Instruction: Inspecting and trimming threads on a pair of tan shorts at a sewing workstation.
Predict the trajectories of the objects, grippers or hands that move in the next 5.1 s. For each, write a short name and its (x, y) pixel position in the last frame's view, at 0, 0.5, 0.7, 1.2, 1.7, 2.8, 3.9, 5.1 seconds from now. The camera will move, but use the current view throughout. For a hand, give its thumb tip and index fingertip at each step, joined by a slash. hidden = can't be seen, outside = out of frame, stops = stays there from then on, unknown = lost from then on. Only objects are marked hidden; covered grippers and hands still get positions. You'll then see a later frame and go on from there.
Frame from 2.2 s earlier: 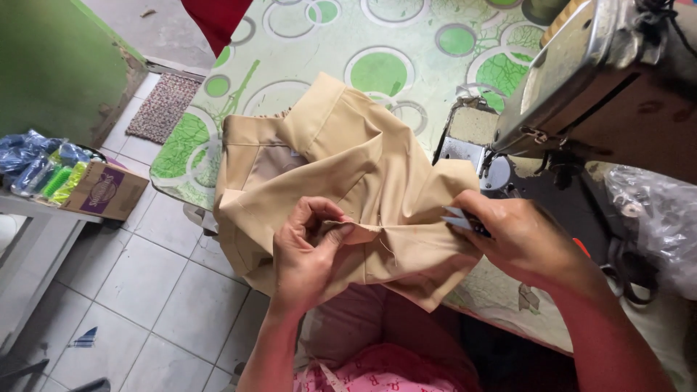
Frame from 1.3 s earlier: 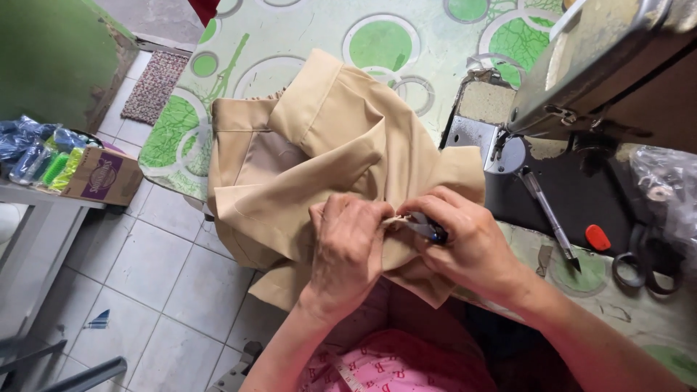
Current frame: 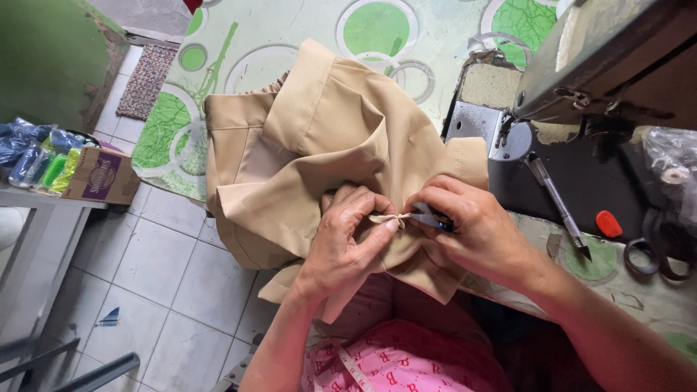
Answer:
blue thread snips: (432, 219) (458, 269) (420, 247) (405, 241) (408, 240) (409, 239) (407, 240) (488, 255)
left hand: (397, 221)/(391, 222) (396, 221)/(391, 220) (396, 226)/(395, 219) (392, 231)/(393, 222) (393, 232)/(396, 224) (390, 229)/(396, 225) (398, 232)/(402, 226) (300, 209)/(295, 206)
right hand: (428, 227)/(409, 214) (421, 276)/(419, 245) (408, 261)/(401, 261) (408, 252)/(392, 271) (408, 251)/(393, 270) (407, 248)/(407, 266) (395, 240)/(407, 262) (464, 251)/(465, 243)

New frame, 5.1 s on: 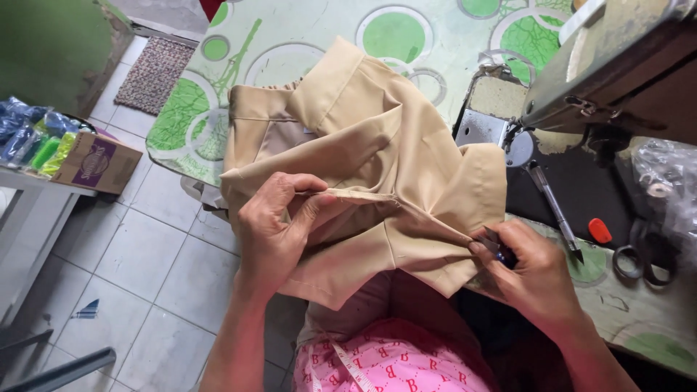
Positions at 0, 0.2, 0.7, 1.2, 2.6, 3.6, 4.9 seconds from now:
tan shorts: (362, 174) (362, 174) (360, 182) (351, 184) (341, 195) (333, 187) (337, 177)
blue thread snips: (500, 249) (523, 251) (594, 217) (579, 228) stops
left hand: (328, 192)/(324, 188) (334, 210)/(326, 201) (289, 174)/(282, 151) (290, 247)/(290, 169) (293, 153)/(293, 164) (269, 155)/(275, 147) (320, 264)/(307, 231)
right hand: (474, 246)/(475, 239) (484, 248)/(487, 247) (593, 223)/(587, 198) (422, 272)/(413, 241) (429, 225)/(408, 213) (424, 97)/(409, 84) (379, 221)/(379, 190)

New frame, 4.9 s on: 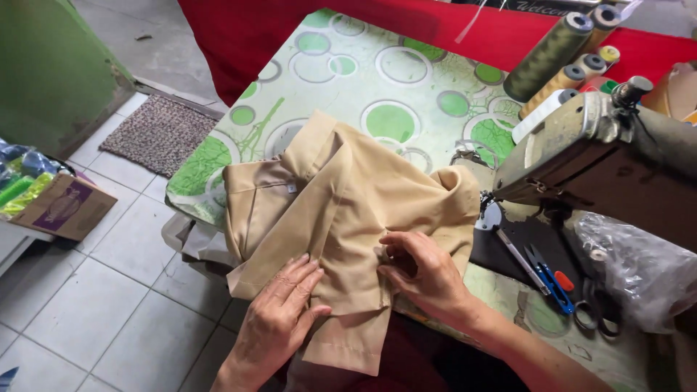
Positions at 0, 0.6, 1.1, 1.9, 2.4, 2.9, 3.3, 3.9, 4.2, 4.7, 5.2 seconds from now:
tan shorts: (348, 226) (341, 227) (343, 219) (342, 220) (342, 224) (344, 226) (345, 228) (346, 225) (349, 224) (347, 226) (335, 232)
left hand: (331, 305)/(322, 272) (328, 308)/(319, 282) (322, 298)/(316, 285) (319, 292)/(317, 284) (311, 268)/(316, 271) (309, 255)/(305, 263) (313, 279)/(308, 274) (325, 326)/(316, 298) (325, 307)/(315, 286) (316, 295)/(321, 295) (306, 311)/(313, 296)
right hand: (383, 268)/(385, 240) (392, 265)/(387, 238) (374, 304)/(367, 269) (385, 298)/(379, 280) (384, 268)/(372, 242) (382, 237)/(379, 244) (386, 257)/(386, 248) (396, 300)/(389, 284) (396, 305)/(393, 293) (394, 303)/(392, 288) (395, 279)/(389, 271)

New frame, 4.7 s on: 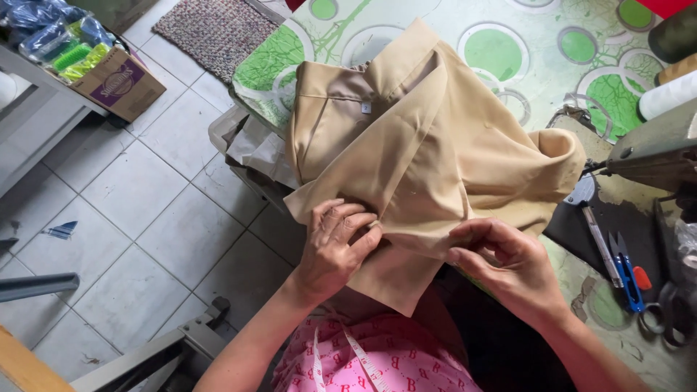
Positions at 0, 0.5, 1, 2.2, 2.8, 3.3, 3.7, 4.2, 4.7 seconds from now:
left hand: (375, 225)/(380, 227) (375, 239)/(384, 226) (386, 235)/(386, 238) (355, 242)/(364, 229) (372, 242)/(360, 237) (363, 238)/(354, 229) (363, 248)/(354, 245) (350, 262)/(339, 265) (381, 226)/(390, 213)
right hand: (454, 254)/(455, 239) (475, 230)/(472, 220) (476, 243)/(475, 231) (474, 239)/(469, 229) (465, 240)/(459, 236) (461, 247)/(467, 227) (466, 239)/(471, 210) (476, 234)/(486, 211) (476, 231)/(476, 208)

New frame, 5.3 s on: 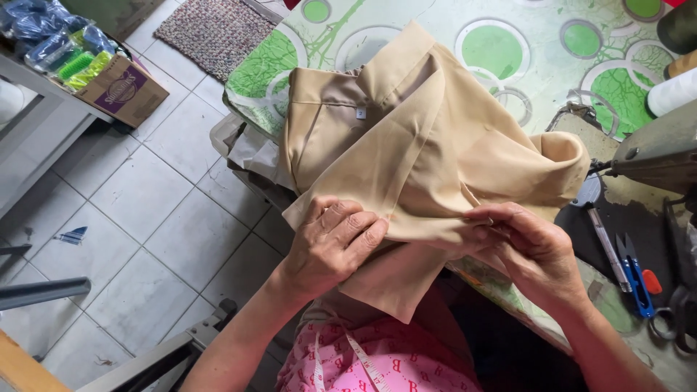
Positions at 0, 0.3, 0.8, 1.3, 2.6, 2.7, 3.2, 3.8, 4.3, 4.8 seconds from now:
left hand: (382, 220)/(383, 223) (377, 206)/(386, 203) (363, 196)/(379, 195) (386, 211)/(384, 213) (372, 219)/(378, 219) (370, 216)/(375, 221) (367, 213)/(375, 218) (371, 233)/(379, 221) (367, 243)/(382, 223) (374, 241)/(383, 226)
right hand: (474, 242)/(469, 218) (468, 243)/(474, 209) (466, 205)/(476, 194) (476, 231)/(464, 213) (463, 235)/(461, 217) (461, 232)/(461, 224) (438, 241)/(441, 220) (460, 239)/(450, 231) (468, 233)/(465, 240) (465, 222)/(452, 217)

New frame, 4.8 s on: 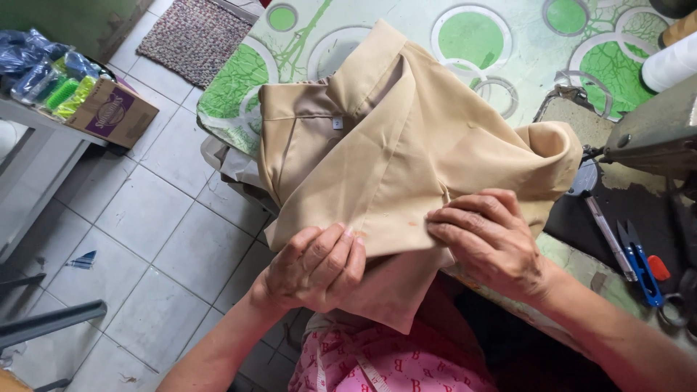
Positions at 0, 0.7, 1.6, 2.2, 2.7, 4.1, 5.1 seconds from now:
tan shorts: (405, 169) (396, 185) (395, 184) (398, 185) (401, 190) (402, 189) (404, 178)
left hand: (354, 262)/(365, 243) (362, 193)/(363, 172) (355, 186)/(370, 172) (369, 194)/(383, 180) (352, 142)/(363, 152) (368, 241)/(387, 193) (362, 207)/(374, 196)
right hand: (443, 238)/(432, 231) (449, 166)/(441, 158) (465, 167)/(459, 158) (464, 167)/(457, 148) (458, 175)/(445, 149) (463, 171)/(454, 160) (461, 195)/(457, 166)

